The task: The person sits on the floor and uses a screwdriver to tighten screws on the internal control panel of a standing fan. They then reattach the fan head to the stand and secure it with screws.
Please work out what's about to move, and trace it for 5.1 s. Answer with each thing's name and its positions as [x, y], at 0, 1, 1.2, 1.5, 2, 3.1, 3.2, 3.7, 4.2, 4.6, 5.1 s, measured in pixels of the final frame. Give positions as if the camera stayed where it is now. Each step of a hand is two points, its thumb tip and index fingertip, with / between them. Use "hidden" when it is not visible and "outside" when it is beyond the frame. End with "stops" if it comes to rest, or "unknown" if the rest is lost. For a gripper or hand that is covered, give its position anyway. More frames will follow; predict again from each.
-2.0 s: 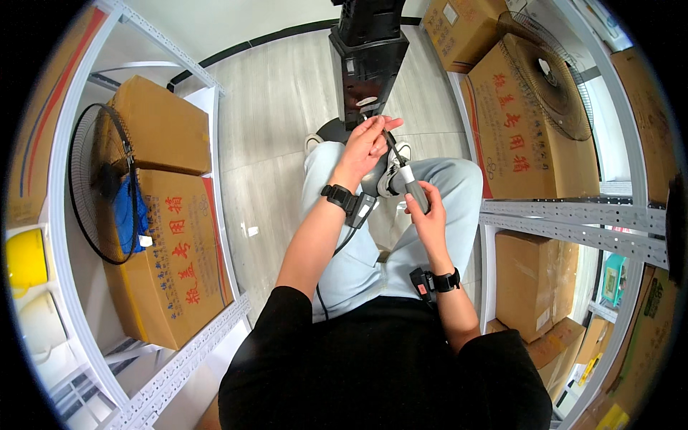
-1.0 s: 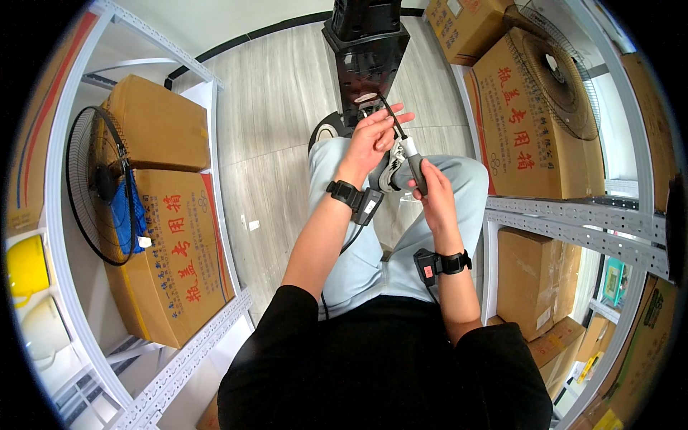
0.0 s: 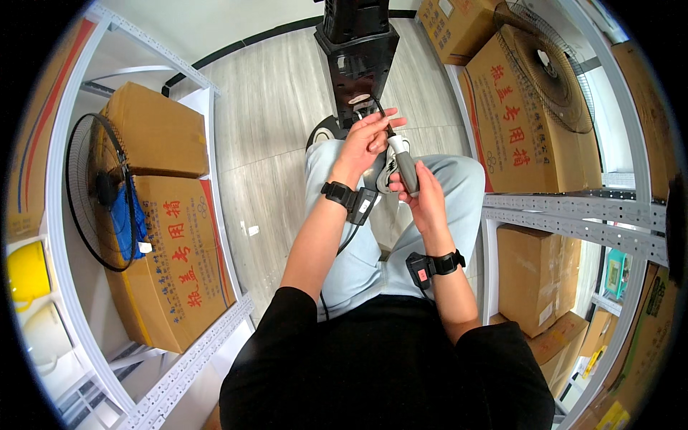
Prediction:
screwdriver with gray and white handle: [400, 147] [398, 148] [395, 146] [398, 146] [400, 143] [386, 182] [387, 182] [388, 183] [391, 184] [401, 178] [430, 146]
left hand: [385, 119]/[393, 113] [383, 119]/[390, 109] [380, 119]/[389, 109] [371, 118]/[383, 117] [349, 137]/[354, 132] [348, 134]/[351, 128] [349, 134]/[351, 128] [348, 134]/[351, 129] [354, 136]/[356, 132] [352, 123]/[364, 125] [356, 132]/[364, 138]
right hand: [408, 167]/[405, 165] [407, 165]/[407, 162] [409, 163]/[409, 159] [410, 161]/[406, 160] [403, 159]/[403, 156] [391, 199]/[396, 194] [392, 200]/[397, 194] [393, 202]/[401, 192] [398, 203]/[407, 189] [406, 198]/[416, 186] [431, 176]/[444, 162]

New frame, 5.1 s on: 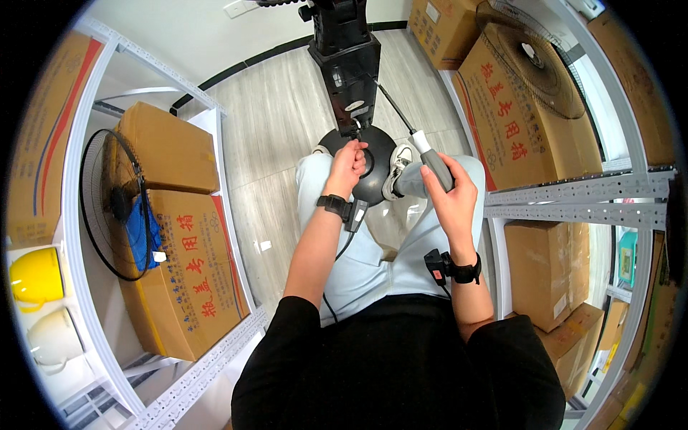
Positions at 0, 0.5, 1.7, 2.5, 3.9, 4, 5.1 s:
screwdriver with gray and white handle: [421, 143] [410, 127] [408, 125] stops
right hand: [425, 170]/[436, 158] [415, 152]/[429, 139] [414, 146]/[433, 131] [415, 146]/[434, 131] [419, 143]/[430, 126] stops

